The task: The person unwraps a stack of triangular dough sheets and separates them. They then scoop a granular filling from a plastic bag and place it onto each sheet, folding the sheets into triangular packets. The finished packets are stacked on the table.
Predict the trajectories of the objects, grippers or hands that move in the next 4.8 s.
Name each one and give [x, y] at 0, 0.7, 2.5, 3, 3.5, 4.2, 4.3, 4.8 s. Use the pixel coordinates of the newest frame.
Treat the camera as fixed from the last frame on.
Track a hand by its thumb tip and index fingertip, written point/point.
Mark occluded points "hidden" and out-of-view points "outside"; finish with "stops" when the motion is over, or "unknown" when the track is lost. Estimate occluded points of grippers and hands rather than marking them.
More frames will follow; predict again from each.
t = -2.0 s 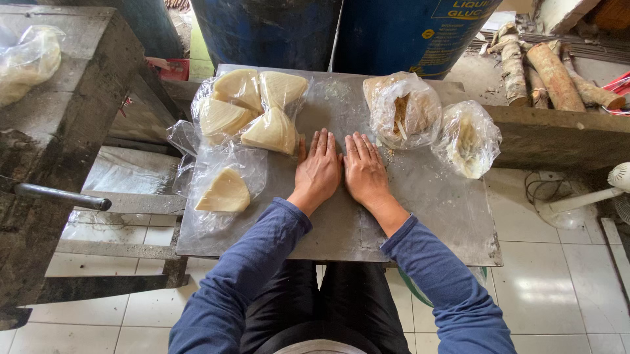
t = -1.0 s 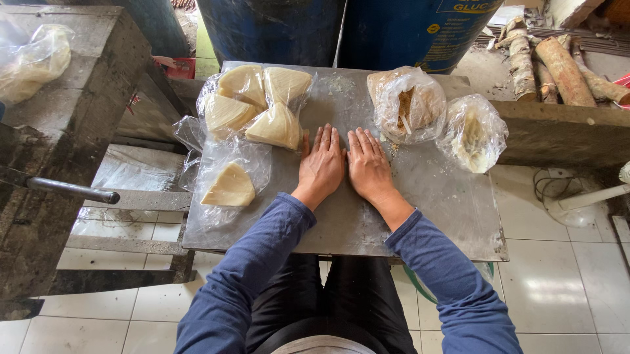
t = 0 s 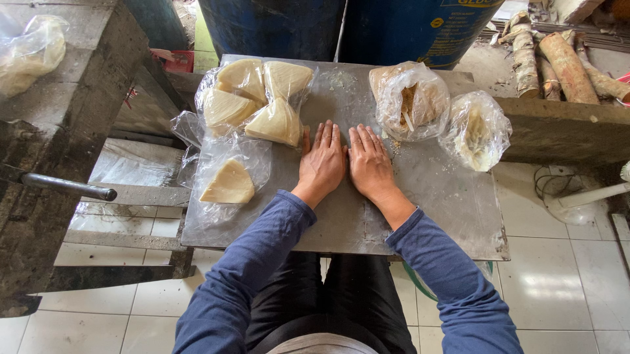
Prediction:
small stack of triangular dough sheets: [229, 184] [229, 184] [229, 184] [229, 184] [229, 184] [244, 205] [258, 203] [345, 141]
clear plastic wrapper: [227, 167] [227, 167] [227, 167] [227, 167] [227, 167] [242, 179] [255, 182] [365, 122]
left hand: [343, 148]/[334, 125] [343, 149]/[333, 126] [71, 310]/[86, 292] [107, 276]/[113, 261] [172, 260]/[168, 245] [238, 199]/[226, 189] [248, 202]/[239, 192] [324, 129]/[337, 132]

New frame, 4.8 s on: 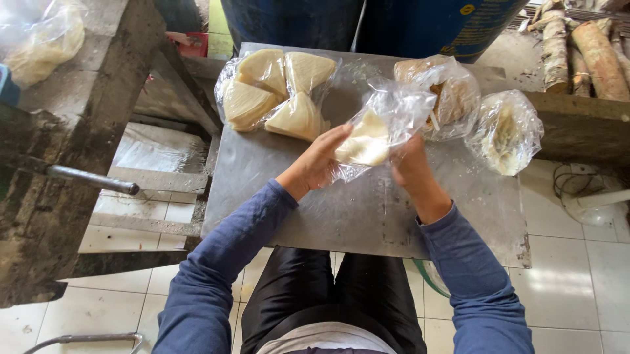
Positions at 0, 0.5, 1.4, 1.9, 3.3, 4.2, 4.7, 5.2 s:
small stack of triangular dough sheets: [364, 142] [354, 148] [347, 127] [323, 105] [355, 136] [374, 132] [368, 130] [368, 141]
clear plastic wrapper: [387, 123] [400, 132] [422, 124] [380, 102] [405, 150] [238, 271] hidden hidden
left hand: [344, 129]/[356, 132] [337, 131]/[343, 123] [343, 138]/[333, 122] [321, 116]/[311, 86] [325, 120]/[339, 122] [247, 291]/[247, 278] [281, 212]/[278, 207] [282, 258]/[283, 254]
right hand: [393, 126]/[386, 111] [440, 99]/[442, 97] [470, 131]/[472, 132] [427, 106]/[426, 112] [368, 141]/[370, 132] [382, 131]/[388, 125] [381, 128]/[382, 123] [380, 132]/[376, 128]

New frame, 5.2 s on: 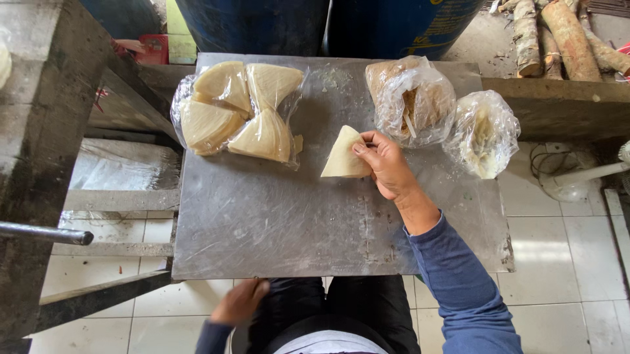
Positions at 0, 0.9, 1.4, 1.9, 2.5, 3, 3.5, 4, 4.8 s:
small stack of triangular dough sheets: [345, 155] [325, 155] [320, 148] [341, 152] [319, 152] [316, 158] [313, 161] [317, 169] [319, 169]
thin triangular dough sheet: hidden hidden hidden hidden hidden hidden hidden [333, 156] [327, 85]
left hand: [267, 281]/[268, 275] [311, 152]/[320, 141] [307, 153]/[301, 127] [319, 162]/[328, 149] [316, 165]/[322, 148] [316, 169]/[321, 154] [318, 168]/[321, 154] [316, 164]/[316, 158] [310, 160]/[313, 156]
right hand: [357, 146]/[353, 141] [325, 182]/[325, 164] [350, 149]/[340, 137] [338, 160]/[340, 145] [331, 167]/[334, 149] [330, 165]/[329, 157] [329, 163]/[328, 157] [336, 159]/[332, 158] [323, 100]/[320, 96]

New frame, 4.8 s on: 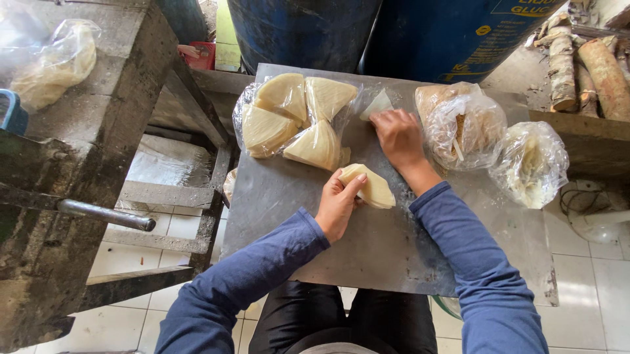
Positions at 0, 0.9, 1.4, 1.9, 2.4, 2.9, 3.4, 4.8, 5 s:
small stack of triangular dough sheets: [369, 185] [369, 183] [365, 173] [367, 184] [371, 180] [368, 185] [369, 186] [362, 173] [362, 177]
thin triangular dough sheet: [378, 105] [376, 118] [378, 124] [378, 124] [378, 124] [378, 124] hidden hidden hidden
thin triangular dough sheet: hidden hidden hidden [375, 169] [389, 152] [391, 105] [373, 123] [381, 131] [381, 131]
right hand: [377, 119]/[374, 115] [377, 136]/[374, 123] [375, 191]/[374, 169] [382, 174]/[378, 170] [397, 142]/[392, 142] [399, 99]/[398, 96] [380, 133]/[377, 126] [372, 186]/[371, 167] [372, 185]/[371, 170]

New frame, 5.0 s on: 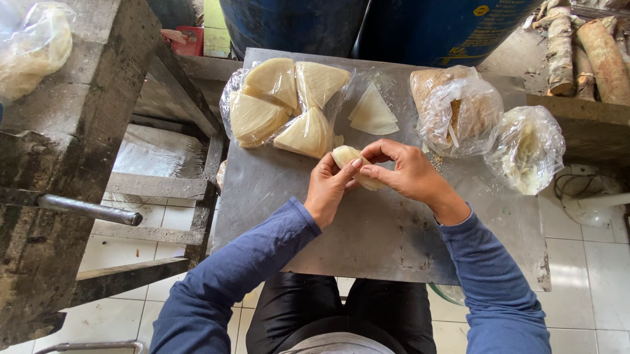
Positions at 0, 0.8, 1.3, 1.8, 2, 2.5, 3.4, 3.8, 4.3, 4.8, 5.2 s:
small stack of triangular dough sheets: [353, 163] [366, 164] [356, 172] [357, 172] [357, 173] [362, 170] [360, 171] [359, 173] [360, 173] [360, 174] [364, 167]
thin triangular dough sheet: hidden [409, 117] [369, 112] [369, 113] [369, 114] [370, 121] [376, 124] [376, 124] hidden hidden hidden
thin triangular dough sheet: hidden hidden hidden hidden hidden hidden [364, 155] [402, 134] [373, 128] [376, 127] [375, 132]
right hand: [363, 172]/[362, 157] [427, 99]/[423, 97] [380, 107]/[378, 101] [376, 130]/[371, 122] [375, 133]/[370, 125] [375, 136]/[371, 121] [373, 163]/[366, 158] [414, 126]/[408, 125] [381, 126]/[378, 118] [377, 144]/[373, 133] [381, 142]/[379, 130]

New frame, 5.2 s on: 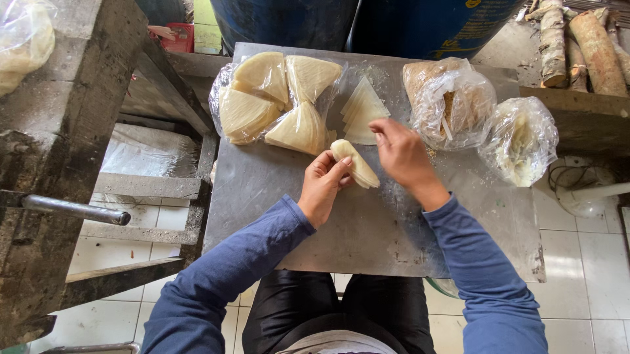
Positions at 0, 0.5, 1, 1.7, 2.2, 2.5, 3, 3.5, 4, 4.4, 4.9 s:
thin triangular dough sheet: hidden hidden [370, 150] [363, 132] stops
right hand: [372, 137]/[369, 125] [355, 174]/[356, 152] [377, 145]/[371, 143] [373, 134]/[368, 128] [369, 145]/[364, 140] [368, 149]/[363, 143] [374, 145]/[367, 134] [357, 162]/[354, 152] [360, 157]/[355, 150] [360, 158]/[356, 158] [361, 160]/[357, 157]

